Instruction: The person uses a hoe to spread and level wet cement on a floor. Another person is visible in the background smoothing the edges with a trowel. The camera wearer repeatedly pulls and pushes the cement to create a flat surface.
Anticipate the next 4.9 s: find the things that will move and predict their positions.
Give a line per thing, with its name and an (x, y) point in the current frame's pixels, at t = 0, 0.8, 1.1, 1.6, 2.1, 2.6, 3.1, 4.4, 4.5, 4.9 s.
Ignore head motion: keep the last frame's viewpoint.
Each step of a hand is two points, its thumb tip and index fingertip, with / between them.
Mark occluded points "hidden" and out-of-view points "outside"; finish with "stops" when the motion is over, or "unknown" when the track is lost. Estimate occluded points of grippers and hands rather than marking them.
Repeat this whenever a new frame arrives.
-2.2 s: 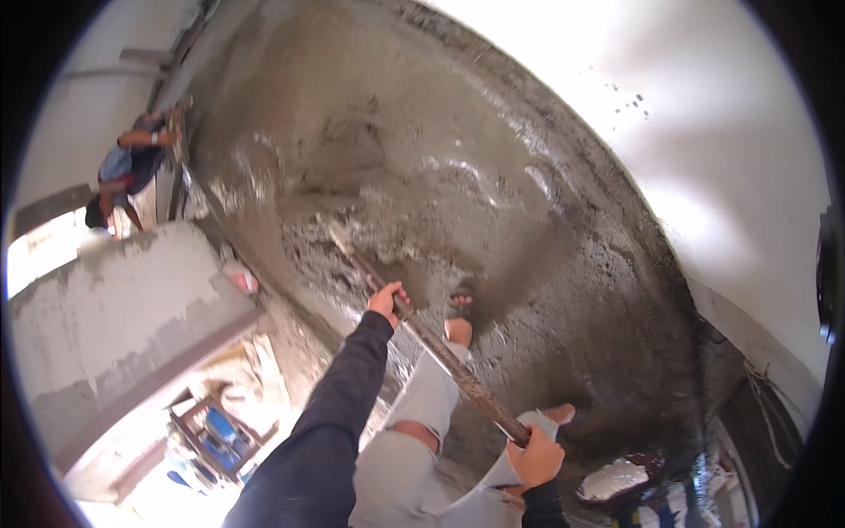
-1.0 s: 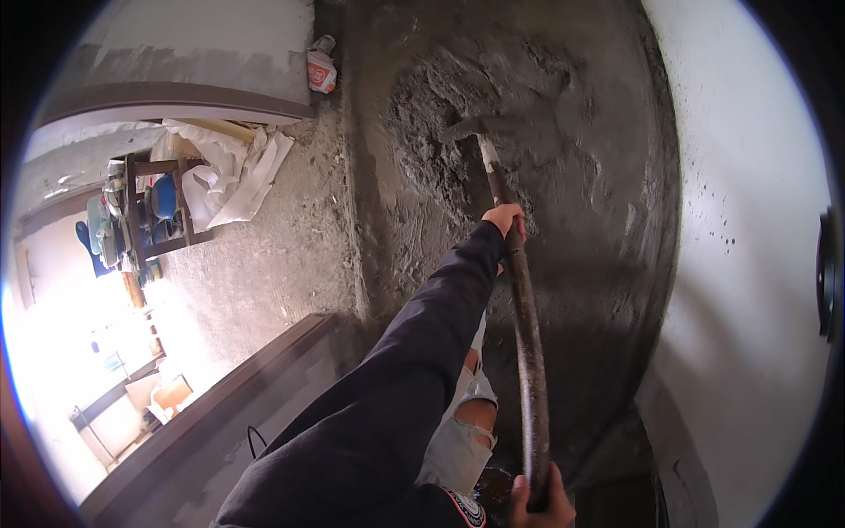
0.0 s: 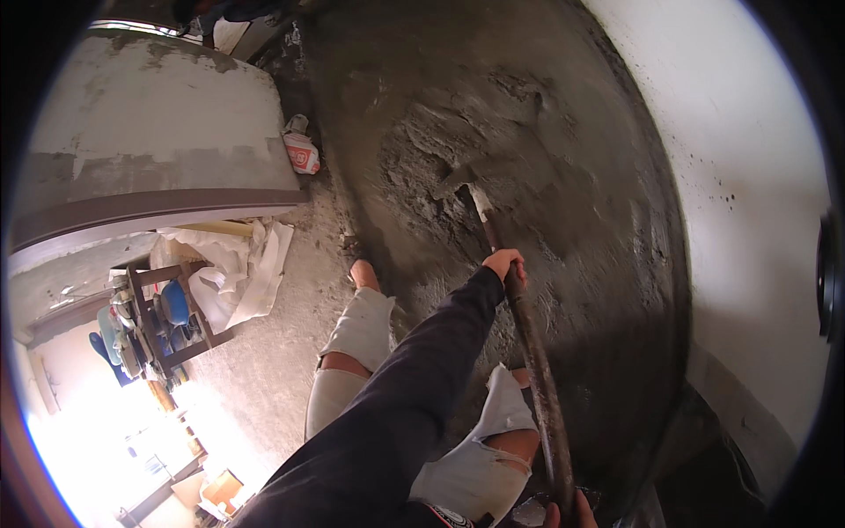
long wooden-handled hoe: (512, 284) (514, 407) (480, 324) (470, 245) (463, 295) (472, 378) (428, 250) (518, 285) (514, 289) (490, 333)
left hand: (520, 256)/(520, 270) (531, 422)/(529, 427) (503, 350)/(501, 359) (471, 256)/(458, 254) (479, 306)/(477, 314) (491, 396)/(489, 403) (443, 262)/(441, 266) (521, 308)/(518, 308) (519, 314)/(516, 318) (508, 354)/(506, 357)
right hand: (563, 509)/(581, 494) outside (498, 503)/(512, 503) (499, 432)/(501, 438) (506, 474)/(511, 472) outside (475, 418)/(484, 421) (512, 484)/(494, 488) (512, 489)/(496, 496) (518, 518)/(529, 509)

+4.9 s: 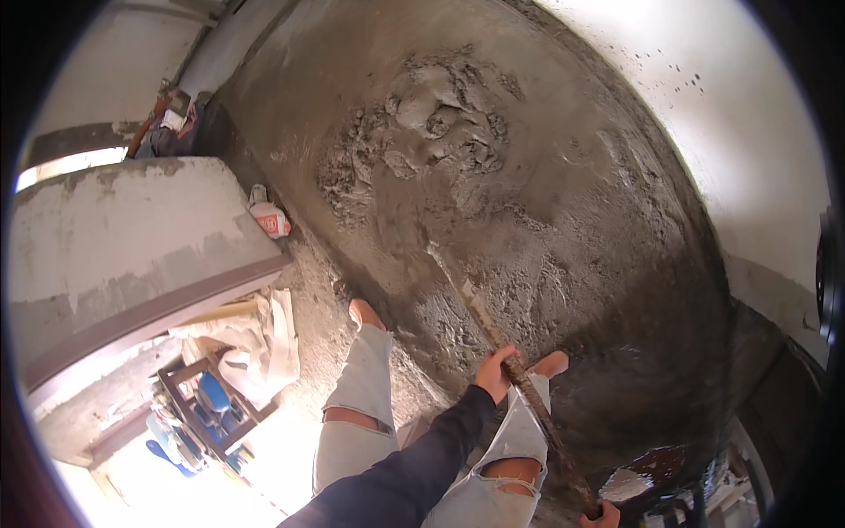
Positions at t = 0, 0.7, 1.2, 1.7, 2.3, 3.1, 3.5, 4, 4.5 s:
long wooden-handled hoe: (491, 333) (475, 362) (378, 265) (384, 271) (410, 214) (445, 336) (356, 251) (360, 249) (398, 228)
left hand: (515, 349)/(515, 352) (494, 360)/(493, 372) (397, 269)/(398, 278) (401, 276)/(397, 280) (428, 236)/(413, 230) (461, 338)/(460, 348) (373, 256)/(372, 262) (370, 260)/(367, 264) (415, 250)/(409, 244)
right hand: (582, 514)/(592, 502) (564, 513)/(576, 508) (459, 412)/(469, 412) (452, 417)/(461, 416) (472, 431)/(474, 433) (522, 490)/(538, 492) (418, 398)/(429, 401) (399, 410)/(406, 416) (446, 437)/(451, 441)

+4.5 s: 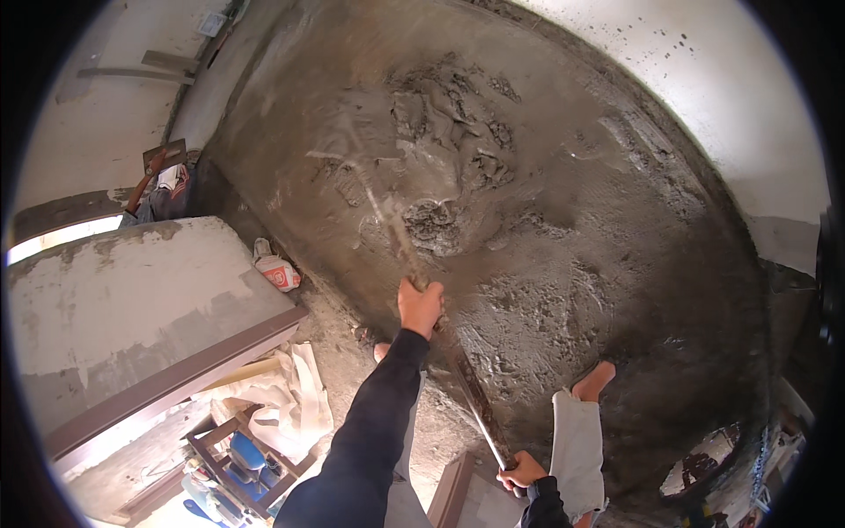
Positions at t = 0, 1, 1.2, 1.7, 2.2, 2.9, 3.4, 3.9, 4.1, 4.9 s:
long wooden-handled hoe: (412, 264) (461, 339) (412, 278) (398, 268) (460, 233) (493, 297) (517, 349) (351, 158) (364, 199) (395, 312)
left hand: (435, 285)/(427, 280) (479, 350)/(479, 362) (432, 287)/(433, 299) (416, 278)/(412, 282) (474, 243)/(472, 250) (517, 324)/(498, 323) (545, 372)/(529, 369) (379, 184)/(370, 193) (403, 227)/(388, 236) (452, 374)/(433, 376)
right hand: (499, 476)/(505, 479) outside (477, 454)/(492, 458) (458, 434)/(464, 440) (536, 466)/(521, 476) outside outside (401, 280)/(369, 291) (433, 339)/(394, 345) (479, 514)/(431, 520)

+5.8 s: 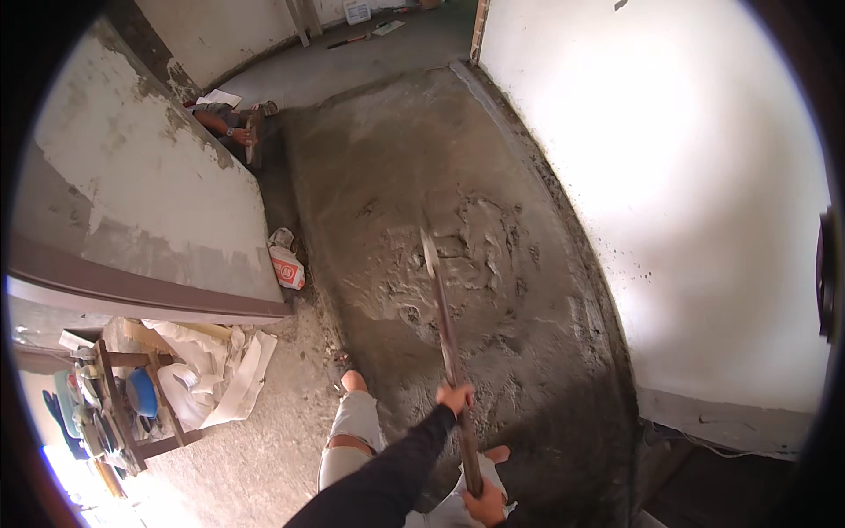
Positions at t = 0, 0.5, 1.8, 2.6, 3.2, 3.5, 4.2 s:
long wooden-handled hoe: (446, 337) (395, 242) (454, 382) (379, 242) (395, 320) (434, 368) (511, 452)
left hand: (470, 386)/(467, 398) (409, 274)/(387, 257) (478, 431)/(462, 426) (391, 254)/(377, 254) (417, 362)/(398, 355) (460, 410)/(443, 406) (516, 474)/(494, 463)
right hand: (465, 490)/(476, 484) (397, 329)/(399, 334) (488, 514)/(492, 512) (391, 342)/(395, 350) (428, 450)/(432, 456) (473, 501)/(477, 503) outside

